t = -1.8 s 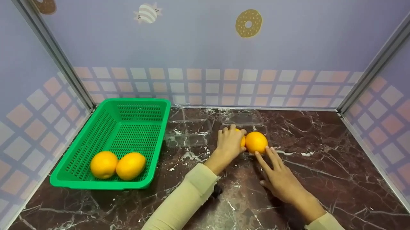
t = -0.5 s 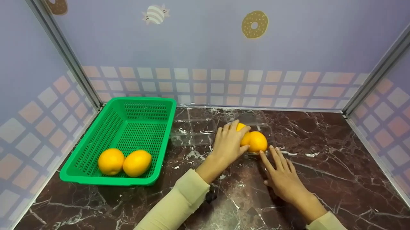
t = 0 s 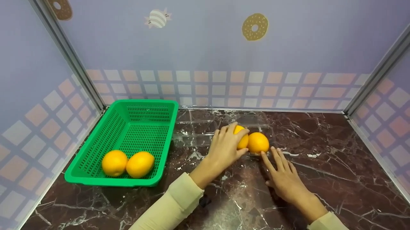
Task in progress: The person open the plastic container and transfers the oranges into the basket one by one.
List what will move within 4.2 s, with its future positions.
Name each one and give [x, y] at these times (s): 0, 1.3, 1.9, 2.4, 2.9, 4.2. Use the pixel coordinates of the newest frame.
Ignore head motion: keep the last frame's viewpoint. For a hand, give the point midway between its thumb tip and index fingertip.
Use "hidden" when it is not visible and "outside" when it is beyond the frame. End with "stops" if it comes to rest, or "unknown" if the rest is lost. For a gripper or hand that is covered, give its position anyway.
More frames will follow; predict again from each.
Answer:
orange: [239, 137] [212, 136] [195, 134] [178, 131] [166, 129] [153, 140]
left hand: [246, 137] [220, 135] [202, 132] [185, 128] [172, 125] [158, 135]

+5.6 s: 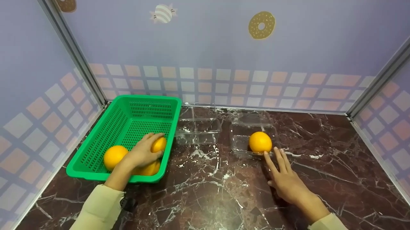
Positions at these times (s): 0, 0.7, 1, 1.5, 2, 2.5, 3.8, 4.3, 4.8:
left hand: [162, 141] [163, 140] [163, 140] [163, 140] [163, 140] [163, 140] [164, 131] [199, 138] [232, 151]

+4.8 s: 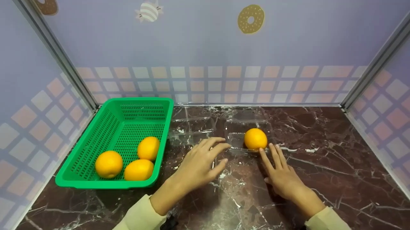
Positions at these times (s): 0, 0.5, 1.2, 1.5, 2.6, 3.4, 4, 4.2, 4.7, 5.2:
orange: [255, 139] [255, 139] [257, 139] [257, 139] [253, 137] [253, 137] [252, 134] [253, 132] [250, 131] [249, 135]
left hand: [226, 150] [242, 149] [262, 139] [263, 139] [263, 135] [261, 135] [258, 132] [259, 129] [257, 128] [257, 133]

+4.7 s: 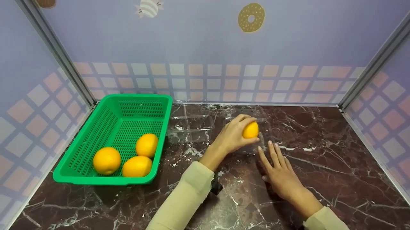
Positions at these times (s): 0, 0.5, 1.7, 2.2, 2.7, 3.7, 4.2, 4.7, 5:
orange: [249, 130] [247, 134] [210, 138] [198, 143] [173, 139] [120, 134] [122, 135] [124, 139] [123, 142]
left hand: [255, 127] [255, 131] [218, 135] [206, 141] [181, 134] [127, 127] [130, 128] [131, 130] [130, 134]

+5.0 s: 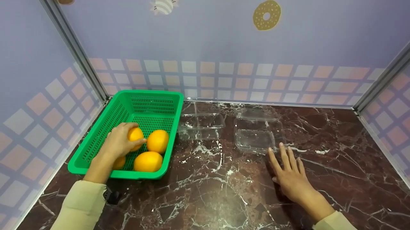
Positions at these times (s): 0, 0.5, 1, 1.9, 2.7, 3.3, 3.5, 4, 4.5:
left hand: [141, 130] [141, 132] [133, 130] [135, 131] [132, 130] [135, 130] [136, 130] [137, 131] [139, 130]

